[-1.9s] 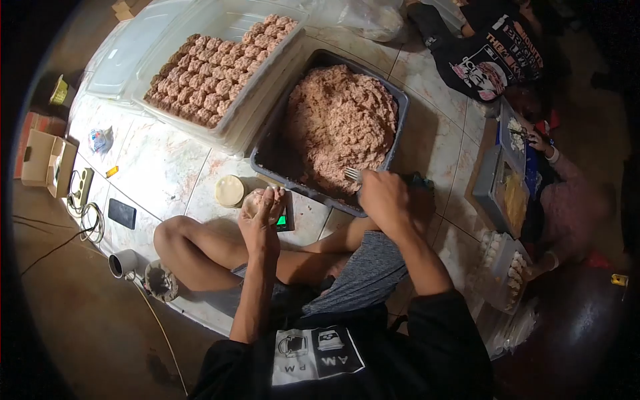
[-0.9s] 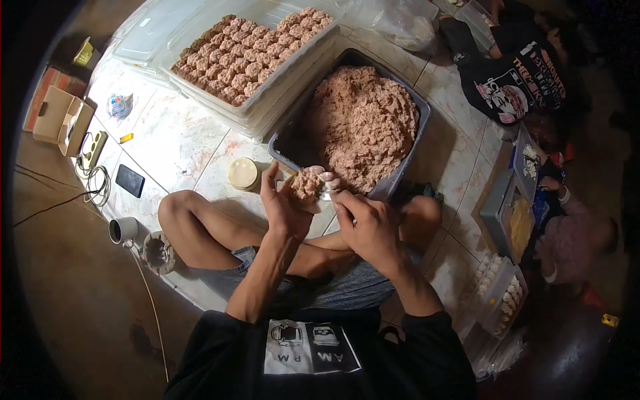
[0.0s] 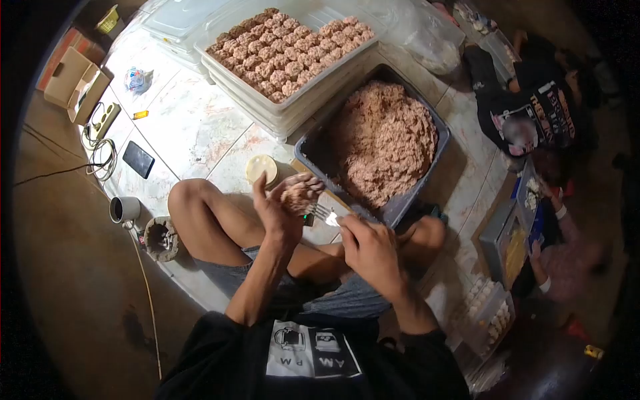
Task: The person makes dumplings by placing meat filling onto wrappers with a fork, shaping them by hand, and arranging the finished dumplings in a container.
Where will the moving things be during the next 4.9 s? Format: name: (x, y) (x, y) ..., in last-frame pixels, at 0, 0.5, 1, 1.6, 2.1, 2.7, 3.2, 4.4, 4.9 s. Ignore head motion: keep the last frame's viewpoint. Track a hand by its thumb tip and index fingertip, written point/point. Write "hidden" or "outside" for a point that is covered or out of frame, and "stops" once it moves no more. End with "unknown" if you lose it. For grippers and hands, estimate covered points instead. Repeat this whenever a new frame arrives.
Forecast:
metal fork with blue handle: (340, 222) (342, 221) (353, 200) (354, 224) (374, 219) (379, 217) (374, 228) (368, 231) (371, 235)
open-topped meat dumpling: (298, 197) (303, 196) (329, 213) (334, 207) (324, 203) (332, 203) (323, 208) (335, 208) (325, 213)
left hand: (262, 172)/(306, 171) (258, 175)/(309, 173) (301, 179)/(335, 187) (348, 214)/(339, 192) (355, 219)/(337, 192) (349, 222)/(340, 201) (356, 224)/(332, 204) (344, 208)/(338, 201) (347, 224)/(338, 210)
right hand: (344, 228)/(342, 220) (346, 226)/(344, 217) (341, 209)/(347, 209) (355, 220)/(350, 219) (384, 227)/(380, 212) (379, 228)/(378, 219) (376, 241)/(375, 241) (369, 239)/(371, 236) (385, 237)/(387, 238)

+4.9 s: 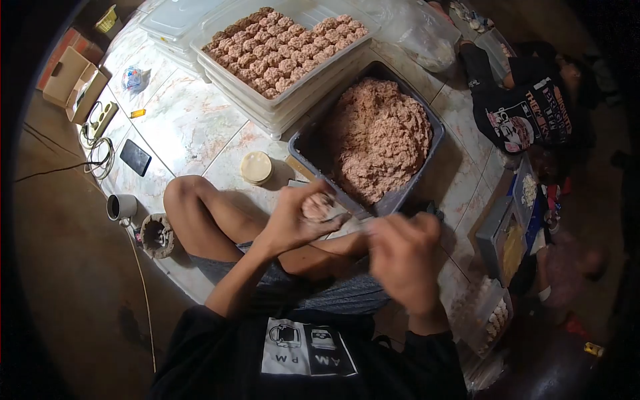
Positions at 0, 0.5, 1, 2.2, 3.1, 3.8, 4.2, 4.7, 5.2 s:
metal fork with blue handle: (362, 227) (396, 200) (382, 182) (402, 193) (405, 201) (348, 211) (348, 217) (349, 209) (386, 201)
open-topped meat dumpling: (317, 206) (235, 181) (300, 189) (298, 191) hidden hidden hidden hidden hidden
open-topped meat dumpling: hidden hidden hidden (242, 156) (287, 184) (319, 192) (308, 196) (313, 201) (283, 190)
left hand: (339, 217)/(330, 203) (267, 171)/(253, 184) (304, 198)/(305, 182) (227, 151)/(235, 146) (290, 167)/(296, 171) (288, 163)/(329, 171) (274, 165)/(326, 176) (277, 172)/(318, 183) (263, 169)/(300, 167)
right hand: (376, 229)/(379, 231) (394, 208)/(394, 207) (376, 186)/(376, 191) (388, 192)/(387, 192) (401, 205)/(402, 203) (344, 215)/(348, 216) (345, 222)/(351, 222) (348, 211)/(352, 211) (378, 195)/(382, 197)

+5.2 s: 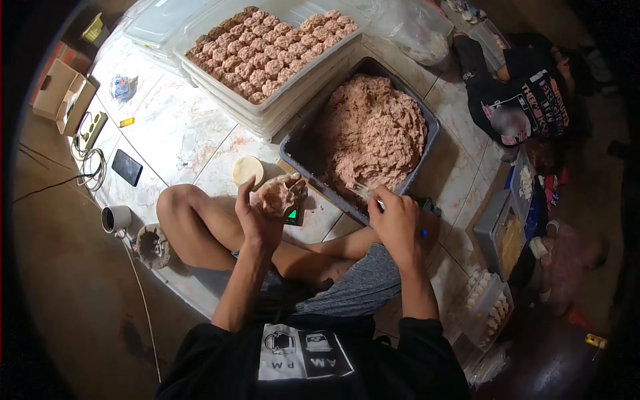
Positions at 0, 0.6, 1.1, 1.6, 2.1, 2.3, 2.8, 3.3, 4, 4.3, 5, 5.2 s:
metal fork with blue handle: (381, 203) (356, 220) (345, 219) (353, 214) (355, 224) (359, 231) (361, 228) (364, 231) (374, 219) (380, 216) (360, 230) (357, 234)
open-topped meat dumpling: (275, 197) (290, 205) (306, 212) (323, 228) (325, 208) (332, 220) (316, 200) (308, 203) (318, 214) (317, 198) (314, 211) (316, 210)
left hand: (253, 177)/(291, 173) (258, 181)/(301, 183) (282, 174)/(321, 191) (297, 178)/(330, 190) (334, 215)/(319, 189) (339, 228)/(334, 201) (356, 231)/(333, 187) (354, 235)/(324, 200) (351, 239)/(328, 213) (350, 228)/(326, 197) (332, 224)/(322, 210) (328, 218)/(325, 201)
right hand: (373, 198)/(377, 199) (353, 226)/(360, 228) (341, 224)/(346, 222) (336, 220)/(342, 219) (355, 218)/(347, 217) (337, 243)/(338, 235) (368, 236)/(368, 226) (367, 244)/(367, 239) (382, 239)/(378, 234) (388, 233)/(387, 231) (360, 238)/(368, 244) (363, 237)/(373, 247)

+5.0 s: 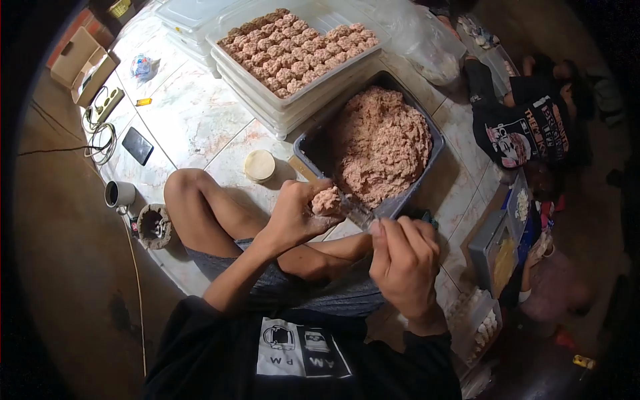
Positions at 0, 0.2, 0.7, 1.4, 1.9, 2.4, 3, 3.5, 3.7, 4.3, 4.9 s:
metal fork with blue handle: (370, 220) (366, 224) (368, 222) (395, 202) (405, 213) (391, 206) (367, 231) (404, 209) (394, 196) stops
open-topped meat dumpling: hidden hidden hidden hidden hidden (298, 193) (298, 193) (298, 193) (298, 193) (297, 192) (333, 41)
open-topped meat dumpling: (326, 202) (328, 201) (328, 205) (274, 170) (334, 196) (323, 208) (338, 220) (287, 180) (236, 177) (253, 177) (272, 174)
left hand: (341, 216)/(333, 203) (339, 210)/(338, 194) (339, 195)/(334, 185) (307, 178)/(288, 182) (355, 215)/(340, 202) (340, 224)/(327, 215) (346, 230)/(336, 217) (308, 174)/(291, 186) (278, 173)/(262, 175) (277, 171)/(263, 172) (291, 207)/(307, 182)
right hand: (369, 227)/(375, 235) (372, 227)/(380, 238) (359, 235)/(364, 240) (386, 195)/(385, 197) (403, 208)/(403, 213) (384, 201)/(388, 205) (369, 231)/(372, 231) (410, 206)/(413, 208) (392, 196)/(393, 190) (290, 200)/(292, 193) (319, 40)/(327, 34)

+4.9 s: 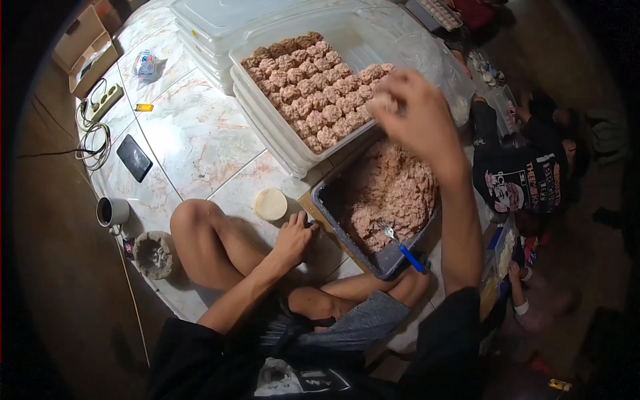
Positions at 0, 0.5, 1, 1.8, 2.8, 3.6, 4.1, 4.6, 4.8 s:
metal fork with blue handle: (400, 246) (400, 246) (400, 246) (399, 247) (388, 237) (341, 259) (332, 258) (335, 266) (398, 249)
open-topped meat dumpling: (385, 103) (348, 56) (355, 66) stops
open-topped meat dumpling: (291, 225) (302, 220) (273, 210) (304, 244) (312, 232) (313, 246) (314, 241) (296, 231) (298, 229)
left hand: (299, 248)/(317, 224) (310, 216)/(306, 210) (287, 203)/(284, 203) (325, 251)/(316, 250) (332, 243)/(321, 236) (326, 257)/(319, 251) (315, 251)/(316, 231) (311, 223)/(299, 228) (318, 230)/(302, 230)
right hand: (372, 100)/(379, 92) (332, 43)/(358, 58) (315, 241)/(318, 229) (391, 242)/(399, 234) (389, 242)/(387, 243) (346, 265)/(347, 266) (338, 263)/(342, 266) (336, 269)/(341, 274) (404, 251)/(403, 256)

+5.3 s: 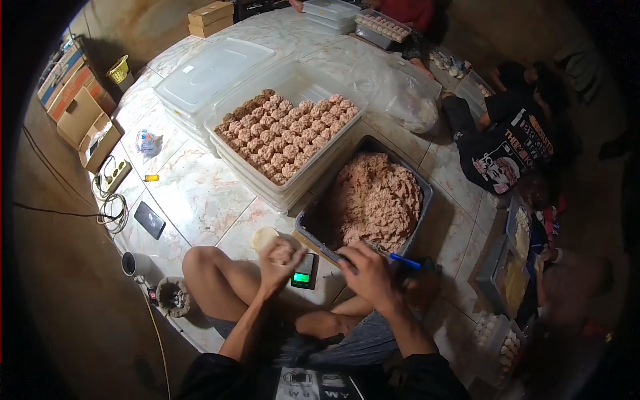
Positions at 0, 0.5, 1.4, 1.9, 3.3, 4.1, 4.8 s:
metal fork with blue handle: (389, 255) (389, 255) (389, 255) (388, 250) (376, 253) (309, 257) (312, 264)
open-topped meat dumpling: (282, 254) (302, 249) (295, 100) stops
round dumpling wrapper with filling: hidden hidden (267, 235) (270, 236) (279, 248) (287, 250) (272, 246)
left hand: (305, 250)/(291, 252) (265, 256)/(271, 221) (277, 242)/(274, 240) (278, 242)/(275, 237) (273, 235)/(284, 230) (261, 228)/(298, 232) (256, 231)/(281, 233)
right hand: (344, 263)/(341, 249) (293, 250)/(287, 233) (285, 93)/(285, 75) (387, 255)/(387, 254) (370, 255)/(370, 254) (307, 256)/(311, 260) (313, 270)/(316, 268)

